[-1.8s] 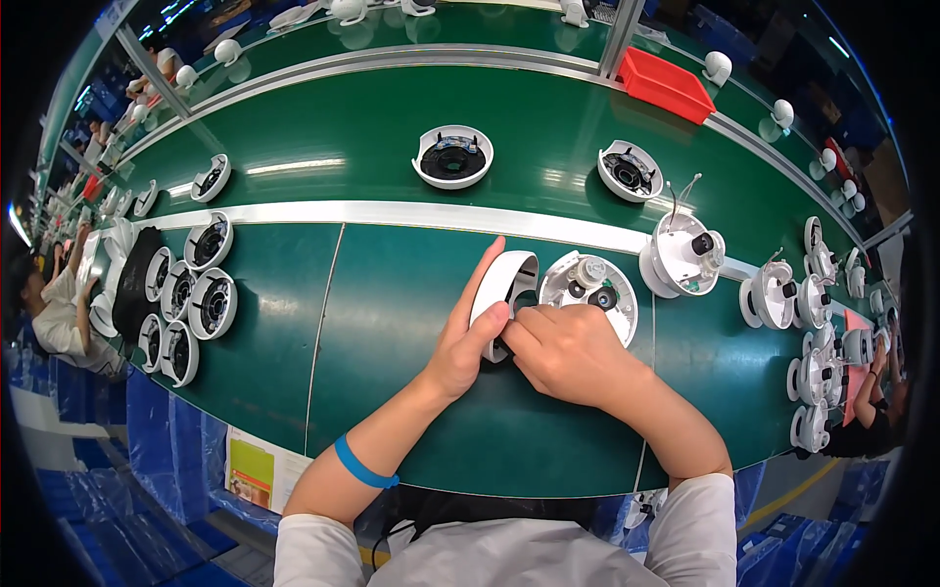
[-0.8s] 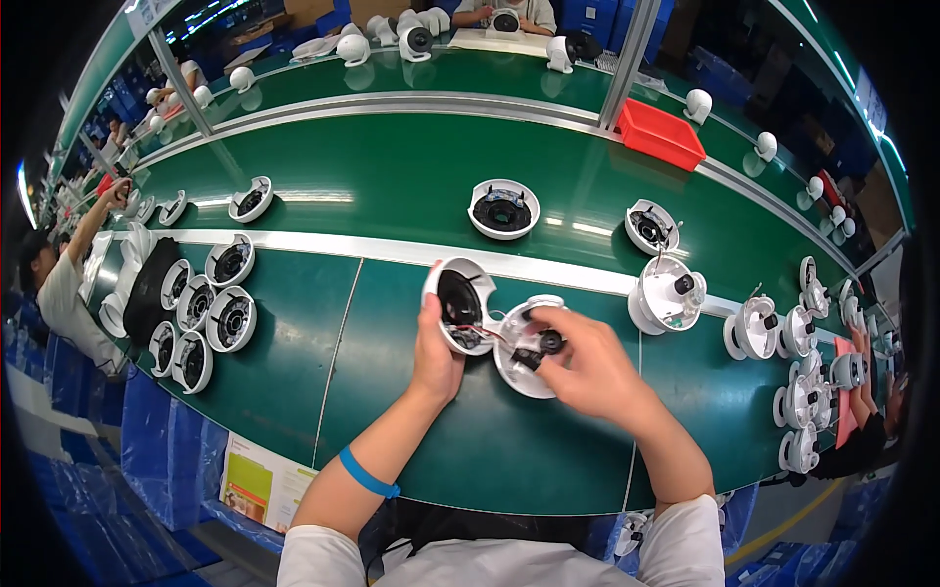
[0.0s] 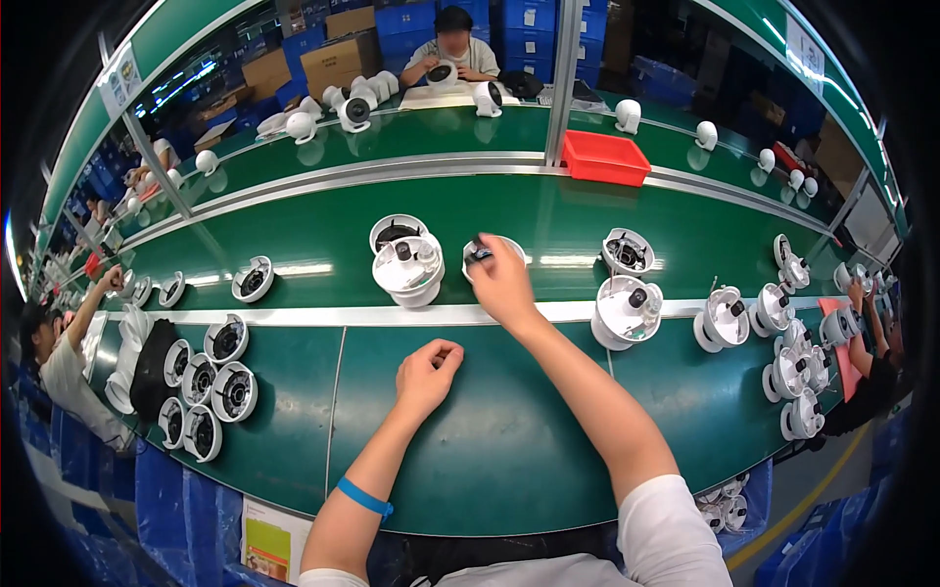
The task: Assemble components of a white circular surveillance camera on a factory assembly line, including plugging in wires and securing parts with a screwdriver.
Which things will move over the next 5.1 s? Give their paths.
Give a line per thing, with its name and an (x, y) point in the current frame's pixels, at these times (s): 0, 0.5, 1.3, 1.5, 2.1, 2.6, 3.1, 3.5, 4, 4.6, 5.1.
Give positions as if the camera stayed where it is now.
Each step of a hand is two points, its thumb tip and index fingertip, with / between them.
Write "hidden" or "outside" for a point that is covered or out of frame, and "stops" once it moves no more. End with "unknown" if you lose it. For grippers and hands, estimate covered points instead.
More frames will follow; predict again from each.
white round camera cover with black insert: (493, 258) (519, 266) (280, 372) stops
white round camera cover with black insert: (627, 252) (653, 255) (468, 359) (421, 377) (438, 410) (461, 360) (454, 373) (457, 375) (464, 382) (452, 372) (448, 367)
white camera base with lens module: (627, 311) (627, 311) (627, 311) (690, 325) (662, 319) (530, 348) stops
left hand: (461, 350)/(459, 350) (519, 293)/(512, 277) (444, 416)/(413, 382) (436, 348)/(402, 311) (437, 379)/(431, 365) (425, 345)/(452, 335) (433, 369)/(448, 333) (457, 392)/(448, 332) (460, 415)/(461, 336) (426, 368)/(446, 334) (434, 369)/(440, 327)
right hand: (476, 266)/(481, 237) (624, 279)/(641, 256) (678, 294)/(706, 269) (683, 296)/(718, 274) (629, 311)/(625, 304) (506, 386)/(499, 373) (483, 405)/(473, 396) (483, 403)/(477, 399) (486, 397)/(479, 392) (480, 396)/(461, 384) (482, 406)/(460, 393)

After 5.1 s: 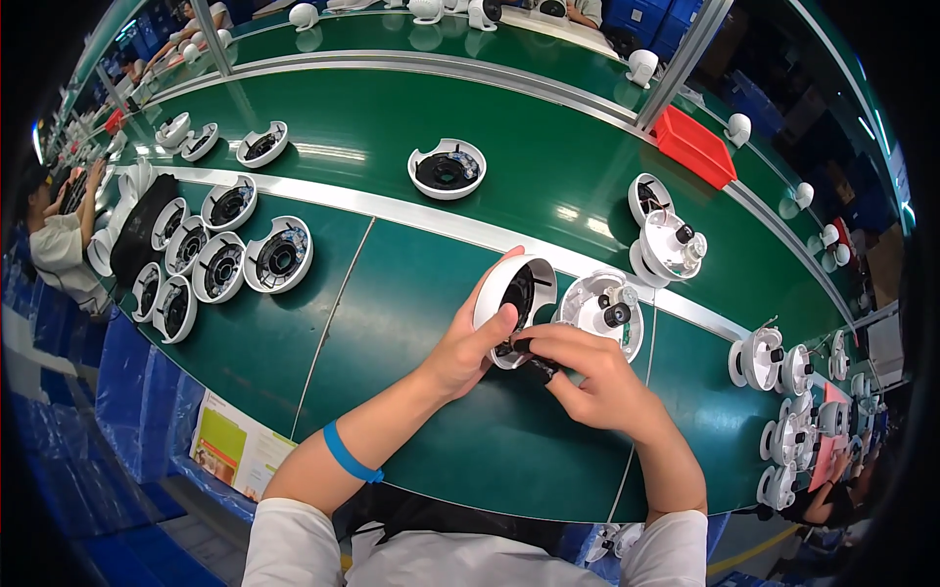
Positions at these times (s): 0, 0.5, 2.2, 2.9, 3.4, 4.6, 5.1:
white round camera cover with black insert: (514, 307) (527, 312) (555, 315) (544, 305) (418, 163) (809, 189) (809, 189)
white camera base with lens module: (601, 314) (601, 314) (601, 314) (604, 322) (506, 212) (852, 260) (852, 260)
white round camera cover with black insert: (261, 145) (261, 145) (261, 145) (261, 145) (261, 145) (250, 364) (237, 333)
left hand: (516, 308)/(521, 253) (534, 332)/(532, 257) (537, 311)/(545, 270) (506, 282)/(516, 252) (451, 255)/(451, 242) (218, 401)/(221, 373) (225, 360)/(208, 329)
right hand: (548, 370)/(528, 346) (538, 369)/(535, 351) (550, 367)/(545, 356) (575, 346)/(579, 329) (511, 185)/(511, 174) (690, 355)/(698, 303) (779, 362)/(787, 347)

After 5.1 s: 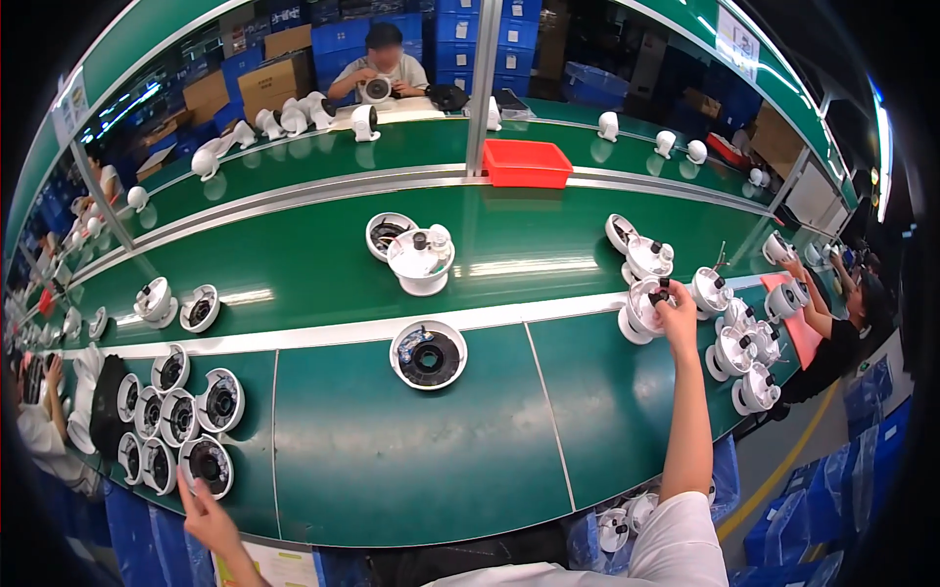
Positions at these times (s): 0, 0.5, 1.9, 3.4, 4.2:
white camera base with lens module: (649, 308) (538, 336) (483, 368) stops
white round camera cover with black insert: (427, 355) (430, 360) (369, 387) (372, 381) (370, 375)
left hand: (200, 481)/(183, 464) (415, 349)/(392, 328) (343, 384)/(386, 346) (372, 391)/(387, 339) (360, 367)/(377, 336)
right hand: (653, 301)/(655, 283) (550, 348)/(539, 310) (419, 428)/(404, 412) (423, 428)/(412, 411) (436, 388)/(419, 369)

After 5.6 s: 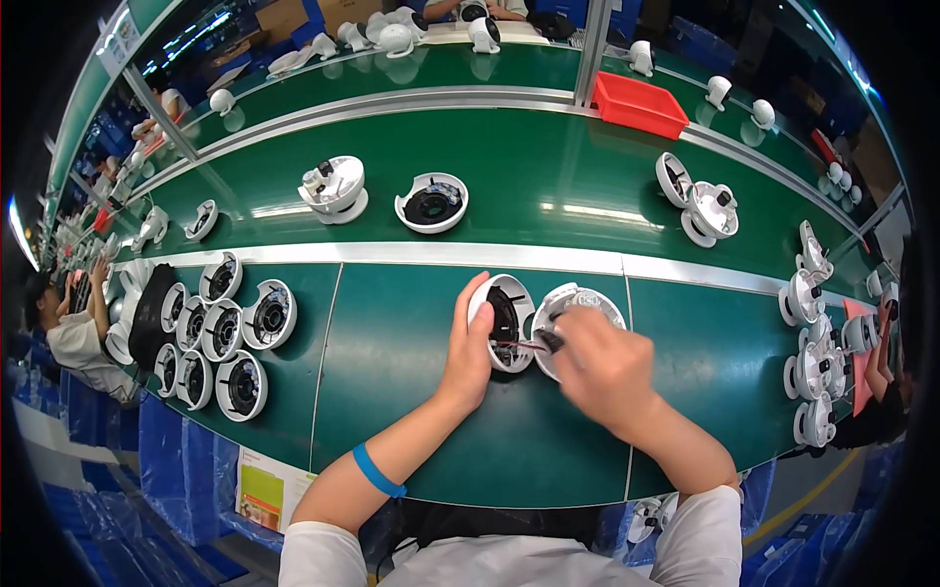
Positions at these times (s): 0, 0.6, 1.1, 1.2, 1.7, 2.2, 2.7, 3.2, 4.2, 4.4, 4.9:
white camera base with lens module: (579, 329) (544, 209) (478, 225) stops
white round camera cover with black insert: (502, 323) (508, 160) (471, 178) stops
white round camera cover with black insert: (432, 203) (432, 229) (417, 300) (408, 307) (387, 297) (431, 328) (437, 333) (430, 330) (441, 344) (444, 350) (431, 332)
white camera base with lens module: (333, 189) (333, 189) (335, 189) (341, 189) (431, 251) (515, 312) stops
left hand: (482, 300)/(489, 275) (446, 255)/(434, 244) (382, 305)/(369, 259) (373, 294)/(362, 263) (346, 279)/(382, 268) (380, 295)/(442, 294) (406, 317)/(451, 303) (404, 327)/(438, 290) (438, 396)/(438, 291) (435, 396)/(447, 296) (411, 336)/(436, 286)
right hand: (562, 346)/(559, 327) (563, 182)/(564, 171) (360, 197)/(357, 176) (359, 196)/(354, 181) (459, 255)/(445, 250) (511, 359)/(477, 339) (486, 354)/(460, 343) (467, 368)/(453, 356) (471, 362)/(462, 352) stops

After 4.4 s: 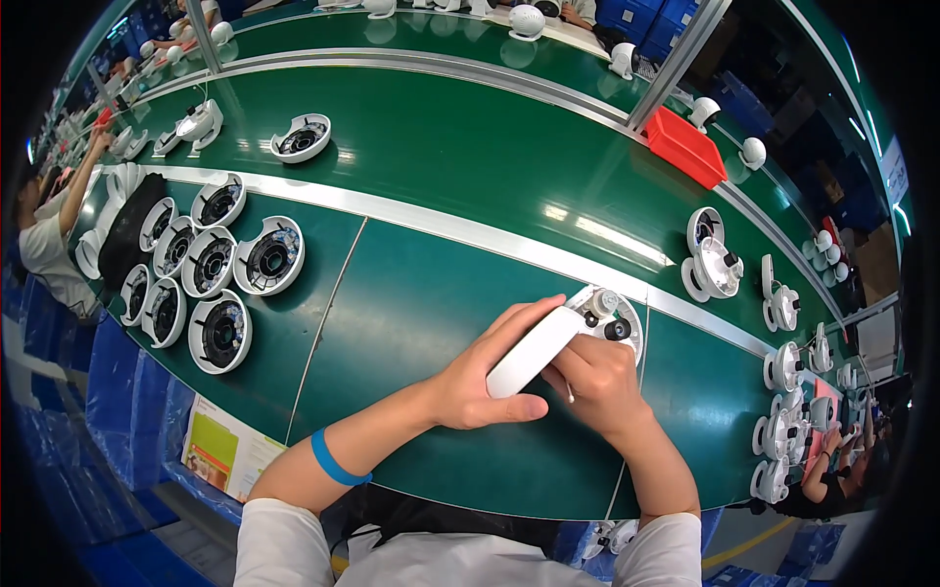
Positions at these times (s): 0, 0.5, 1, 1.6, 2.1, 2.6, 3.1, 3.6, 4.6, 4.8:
white round camera cover with black insert: (535, 352) (512, 327) (508, 321) (514, 327) (514, 326) (528, 336) (498, 318) (511, 329) (514, 332) (513, 312)
white camera base with lens module: (605, 326) (605, 326) (605, 326) (605, 326) (605, 326) (605, 326) (605, 326) (605, 326) (605, 326) (616, 346)
left hand: (544, 408)/(555, 294) (518, 332)/(530, 277) (524, 336)/(525, 270) (544, 365)/(532, 274) (553, 358)/(536, 273) (556, 377)/(557, 281) (517, 304)/(525, 273) (549, 338)/(548, 274) (563, 339)/(561, 287) (546, 295)/(556, 280)
right hand: (547, 369)/(547, 351) (550, 365)/(544, 351) (550, 381)/(536, 357) (539, 379)/(538, 371) (542, 378)/(541, 372) (552, 366)/(547, 352) (579, 341)/(571, 321) (549, 387)/(551, 364) (563, 382)/(563, 378) (596, 365)/(603, 353)

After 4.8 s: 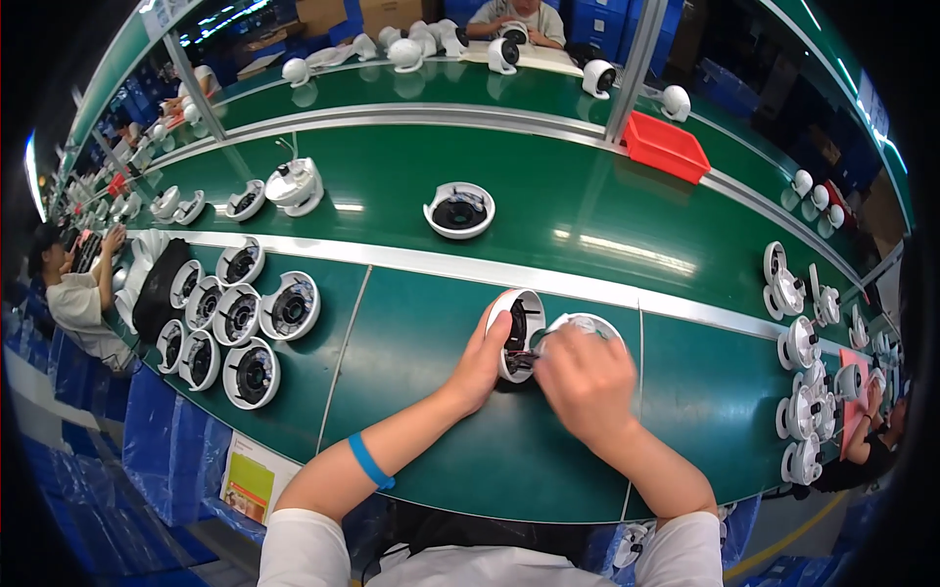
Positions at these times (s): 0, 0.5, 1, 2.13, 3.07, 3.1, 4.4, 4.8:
white round camera cover with black insert: (515, 333) (550, 270) (612, 190) (662, 211) stops
white camera base with lens module: (583, 348) (582, 333) (617, 235) (670, 251) stops
white round camera cover with black insert: (460, 210) (460, 210) (379, 315) (337, 296) (279, 258) stops
white camera base with lens module: (295, 186) (295, 186) (295, 186) (370, 200) (586, 290) (586, 290) (560, 304) (560, 304)
white round camera cover with black insert: (245, 200) (245, 200) (245, 200) (245, 200) (245, 200) (245, 200) (451, 295) (462, 314)
left hand: (504, 310)/(520, 297) (480, 234)/(485, 232) (380, 303)/(366, 267) (368, 332)/(360, 298) (365, 195)/(362, 193) (355, 192)/(351, 190) (416, 277)/(448, 266) (431, 293)/(459, 265)
right hand: (551, 365)/(553, 353) (595, 344)/(589, 310) (603, 208)/(610, 194) (385, 184)/(386, 160) (607, 309)/(589, 297) (596, 312)/(581, 295) (536, 318)/(534, 310) (496, 358)/(490, 343)

